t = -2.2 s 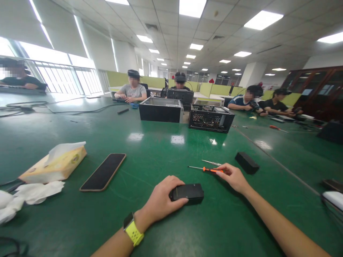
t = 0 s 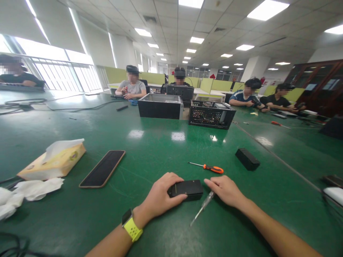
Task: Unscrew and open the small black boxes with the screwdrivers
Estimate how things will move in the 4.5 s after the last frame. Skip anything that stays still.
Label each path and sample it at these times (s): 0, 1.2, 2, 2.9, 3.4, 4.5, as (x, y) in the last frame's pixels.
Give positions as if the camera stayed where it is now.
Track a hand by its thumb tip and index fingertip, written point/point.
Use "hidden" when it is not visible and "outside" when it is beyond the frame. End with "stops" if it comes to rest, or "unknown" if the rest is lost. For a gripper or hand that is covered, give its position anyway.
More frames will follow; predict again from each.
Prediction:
small black box: (186, 190) (206, 188) (273, 169) (276, 169) stops
small black box: (248, 159) (248, 159) (248, 159) (187, 196) stops
orange and black screwdriver: (210, 168) (210, 168) (210, 168) (210, 168) (208, 166) (198, 162)
clear tester screwdriver: (205, 204) hidden (305, 203) (257, 198) (226, 195) (220, 185)
left hand: (185, 196)/(185, 185) (183, 192)/(184, 180) (182, 191)/(183, 183) (185, 203)/(184, 182) stops
right hand: (206, 179)/(219, 191) (210, 196)/(213, 191) (272, 163)/(286, 168) (200, 210)/(196, 194) (210, 172)/(210, 167) (204, 149)/(203, 146)

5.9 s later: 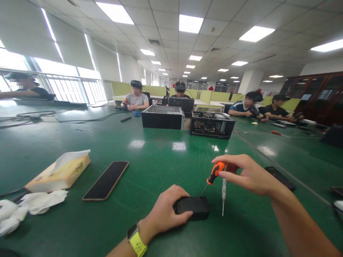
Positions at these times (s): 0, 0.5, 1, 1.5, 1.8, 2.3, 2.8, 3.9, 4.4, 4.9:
orange and black screwdriver: (212, 178) (216, 180) (215, 180) (217, 180) (214, 178) (212, 177) (213, 178) (217, 183) (218, 184) (215, 181)
left hand: (190, 213)/(191, 201) (193, 215)/(189, 201) (191, 218)/(181, 199) (190, 211)/(182, 196) (189, 213)/(180, 198) stops
right hand: (218, 173)/(213, 167) (218, 170)/(231, 175) (219, 175)/(217, 171) (218, 173)/(227, 176) (213, 167)/(223, 171) (212, 167)/(217, 169) (217, 171)/(212, 166) (217, 174)/(220, 175) (217, 174)/(237, 180) (218, 175)/(223, 176)

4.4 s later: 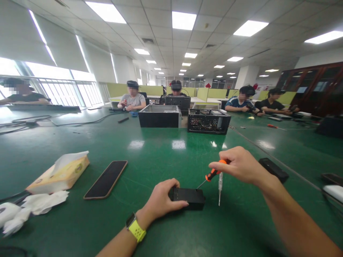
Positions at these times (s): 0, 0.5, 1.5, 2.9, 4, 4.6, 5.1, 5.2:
right hand: (210, 166)/(230, 171) (212, 167)/(217, 168) (211, 167)/(222, 171) (214, 171)/(207, 164) (213, 166)/(214, 165) (212, 165)/(227, 169) (213, 165)/(218, 166) (214, 167)/(211, 163)

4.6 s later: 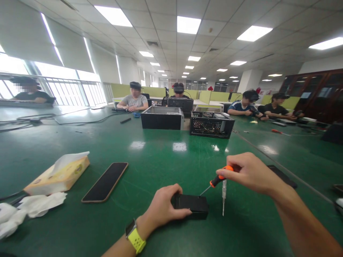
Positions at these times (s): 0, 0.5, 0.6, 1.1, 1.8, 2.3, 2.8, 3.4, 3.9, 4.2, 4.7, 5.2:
right hand: (218, 172)/(234, 177) (218, 172)/(224, 174) (220, 175)/(216, 170) (220, 175)/(213, 169) (216, 170)/(229, 173) (216, 173)/(228, 176) (217, 174)/(218, 172) (216, 170)/(227, 174) (221, 173)/(216, 168) (219, 172)/(223, 172) (221, 176)/(216, 170) (219, 171)/(217, 170)

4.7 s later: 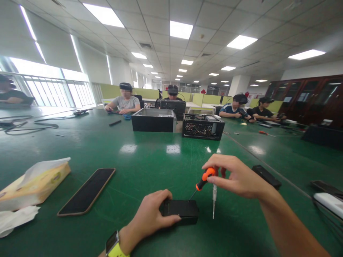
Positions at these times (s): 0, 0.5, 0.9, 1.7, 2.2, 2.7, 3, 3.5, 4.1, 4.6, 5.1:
orange and black screwdriver: (201, 183) (201, 182) (195, 189) (194, 190) (194, 190) (193, 191) (195, 192) (196, 192) (195, 193) (195, 192) (199, 195)
right hand: (209, 179)/(204, 173) (207, 174)/(205, 173) (200, 182)/(199, 179) (201, 184)/(193, 174) (200, 184)/(199, 178) (201, 184)/(194, 175) (200, 187)/(203, 183) (200, 183)/(204, 180) (200, 191)/(204, 185) (204, 189)/(202, 182) (203, 190)/(217, 188)

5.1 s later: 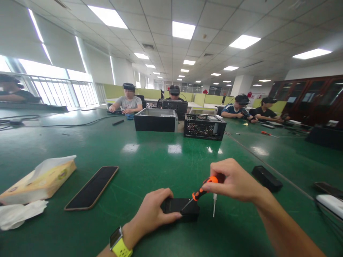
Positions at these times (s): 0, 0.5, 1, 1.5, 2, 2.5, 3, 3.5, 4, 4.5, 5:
orange and black screwdriver: (199, 193) (198, 192) (195, 190) (193, 188) (197, 192) (199, 191) (195, 191) (196, 191) (197, 190) (195, 189) (196, 160)
right hand: (203, 188)/(218, 186) (203, 187)/(214, 185) (203, 186)/(199, 179) (201, 184)/(195, 174) (199, 187)/(208, 184) (199, 184)/(211, 183) (203, 188)/(196, 179) (200, 189)/(203, 181) (199, 183)/(197, 174) (199, 183)/(194, 174) (203, 156)/(205, 156)

